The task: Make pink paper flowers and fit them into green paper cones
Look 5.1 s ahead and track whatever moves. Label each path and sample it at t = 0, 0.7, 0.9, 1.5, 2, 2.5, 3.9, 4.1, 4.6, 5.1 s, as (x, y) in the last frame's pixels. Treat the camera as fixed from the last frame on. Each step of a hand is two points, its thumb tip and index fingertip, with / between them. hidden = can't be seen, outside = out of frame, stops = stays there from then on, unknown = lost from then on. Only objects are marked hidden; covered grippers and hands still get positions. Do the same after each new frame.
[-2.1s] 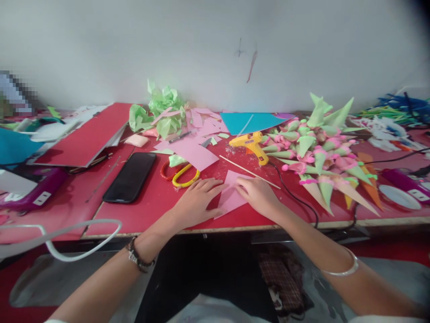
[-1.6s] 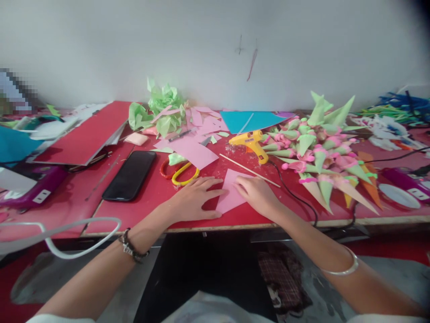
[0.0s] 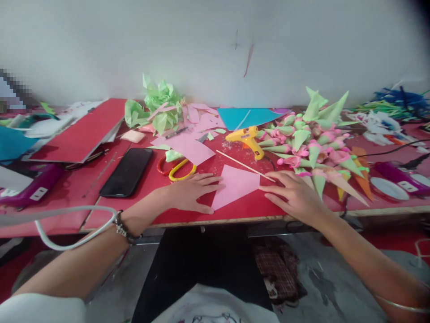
pink folding paper sheet: (234, 186) (228, 190) (227, 193) (228, 208) (228, 198) (227, 196) (227, 197) (227, 197) (226, 201) (237, 199)
left hand: (213, 213)/(225, 186) (225, 234)/(232, 199) (218, 226)/(230, 201) (213, 215)/(219, 209) (215, 212)/(218, 209) (209, 203)/(202, 204) (190, 213)/(207, 209) (189, 216)/(207, 210) (204, 208)/(213, 183) (223, 204)/(227, 194)
right hand: (268, 193)/(260, 189) (237, 222)/(229, 203) (251, 227)/(233, 204) (246, 217)/(231, 212) (236, 212)/(233, 214) (233, 199)/(243, 207) (263, 220)/(245, 213) (265, 220)/(247, 214) (242, 199)/(229, 196) (247, 176)/(236, 183)

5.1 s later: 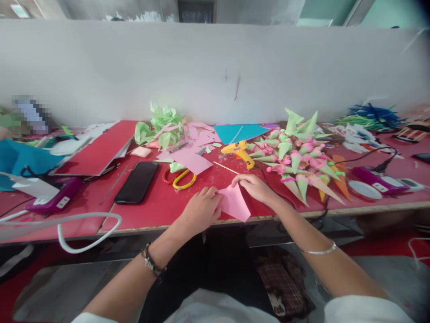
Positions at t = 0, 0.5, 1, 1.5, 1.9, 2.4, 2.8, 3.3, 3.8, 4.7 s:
pink folding paper sheet: (232, 202) (234, 203) (235, 204) (233, 204) (234, 205) (231, 206) (231, 206) (224, 206) (217, 200) (218, 210)
pink rectangular paper strip: hidden hidden hidden hidden hidden (252, 208) (272, 208) (220, 180) (184, 131) hidden
left hand: (220, 207)/(223, 198) (227, 203)/(227, 190) (227, 204)/(227, 190) (228, 204)/(227, 189) (229, 203)/(228, 189) (228, 202)/(228, 189) (227, 202)/(227, 188) (215, 183)/(210, 193) (186, 138)/(182, 128) (206, 216)/(215, 209)
right hand: (240, 182)/(231, 188) (236, 189)/(234, 190) (237, 192)/(234, 193) (239, 195)/(238, 188) (244, 201)/(240, 200) (257, 209)/(252, 213) (276, 208)/(270, 208) (233, 193)/(238, 174) (225, 208)/(222, 187) (233, 212)/(227, 213)

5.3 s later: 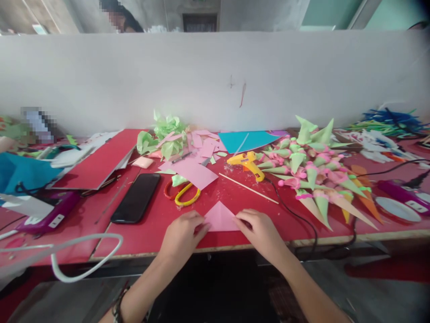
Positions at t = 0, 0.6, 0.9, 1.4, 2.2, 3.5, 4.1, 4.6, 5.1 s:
pink folding paper sheet: (220, 220) (220, 218) (219, 219) (215, 219) (219, 219) (218, 230) (213, 225) (217, 235) (226, 201)
left hand: (207, 223)/(203, 230) (203, 217)/(198, 225) (202, 219)/(201, 220) (196, 225)/(207, 222) (195, 227)/(212, 232) (211, 246)/(211, 240) (199, 222)/(196, 227) (216, 219)/(210, 224) (185, 204)/(192, 203)
right hand: (236, 218)/(239, 229) (235, 216)/(240, 224) (234, 215)/(240, 223) (227, 224)/(213, 221) (257, 232)/(234, 232) (229, 239)/(223, 241) (257, 206)/(254, 215) (223, 223)/(226, 230) (248, 199)/(247, 211)

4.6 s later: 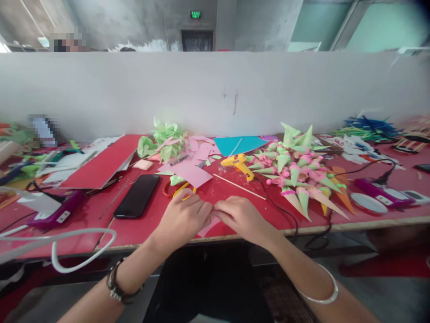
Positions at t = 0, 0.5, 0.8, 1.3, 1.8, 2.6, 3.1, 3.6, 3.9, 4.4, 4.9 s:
pink folding paper sheet: (209, 223) (218, 195) (206, 196) (208, 195) (213, 204) (211, 191) (215, 193) (216, 197) (213, 193) (214, 195) (211, 202)
left hand: (208, 208)/(203, 214) (182, 197)/(188, 198) (205, 208)/(207, 208) (201, 205)/(193, 215) (193, 195)/(192, 211) (208, 197)/(205, 211) (207, 200)/(205, 208) (212, 206)/(216, 201) (213, 202)/(213, 195) (214, 205)/(215, 197) (214, 204)/(217, 203)
right hand: (214, 212)/(217, 219) (236, 192)/(235, 203) (223, 196)/(223, 207) (214, 209)/(221, 177) (233, 219)/(227, 200) (226, 197)/(227, 193) (221, 199)/(219, 203) (215, 205)/(213, 204) (217, 204)/(215, 198) (219, 204)/(216, 204) (217, 210)/(212, 207)

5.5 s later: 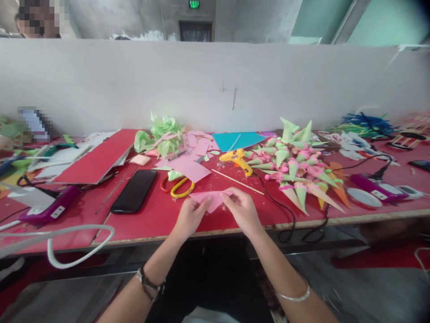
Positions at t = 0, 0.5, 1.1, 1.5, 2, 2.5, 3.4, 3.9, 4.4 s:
left hand: (212, 197)/(213, 208) (217, 204)/(215, 214) (209, 196)/(207, 214) (207, 197)/(200, 220) (209, 197)/(211, 213) (214, 202)/(214, 216) (213, 205)/(208, 221) (213, 202)/(208, 215) (209, 205)/(209, 221)
right hand: (221, 194)/(220, 198) (222, 194)/(219, 198) (221, 196)/(218, 196) (218, 215)/(212, 192) (218, 207)/(214, 203) (220, 200)/(219, 200) (216, 201)/(220, 210) (220, 200)/(216, 191) (215, 214)/(209, 209)

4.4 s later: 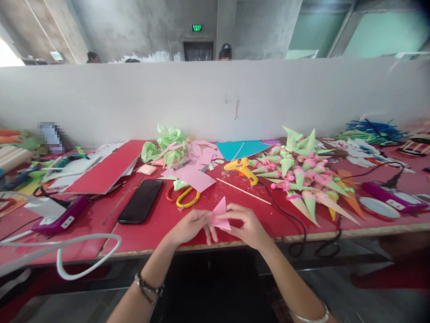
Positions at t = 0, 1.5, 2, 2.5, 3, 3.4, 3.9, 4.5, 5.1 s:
left hand: (216, 215)/(216, 232) (222, 213)/(223, 229) (222, 214)/(219, 235) (223, 213)/(221, 228) (226, 224)/(227, 235) (225, 221)/(228, 229) (224, 222)/(221, 238) (222, 217)/(223, 229) (225, 219)/(228, 228)
right hand: (222, 225)/(216, 219) (223, 213)/(225, 220) (224, 213)/(227, 224) (218, 227)/(227, 234) (224, 212)/(235, 229) (225, 214)/(229, 224) (225, 213)/(234, 230) (226, 210)/(230, 225) (226, 209)/(232, 223)

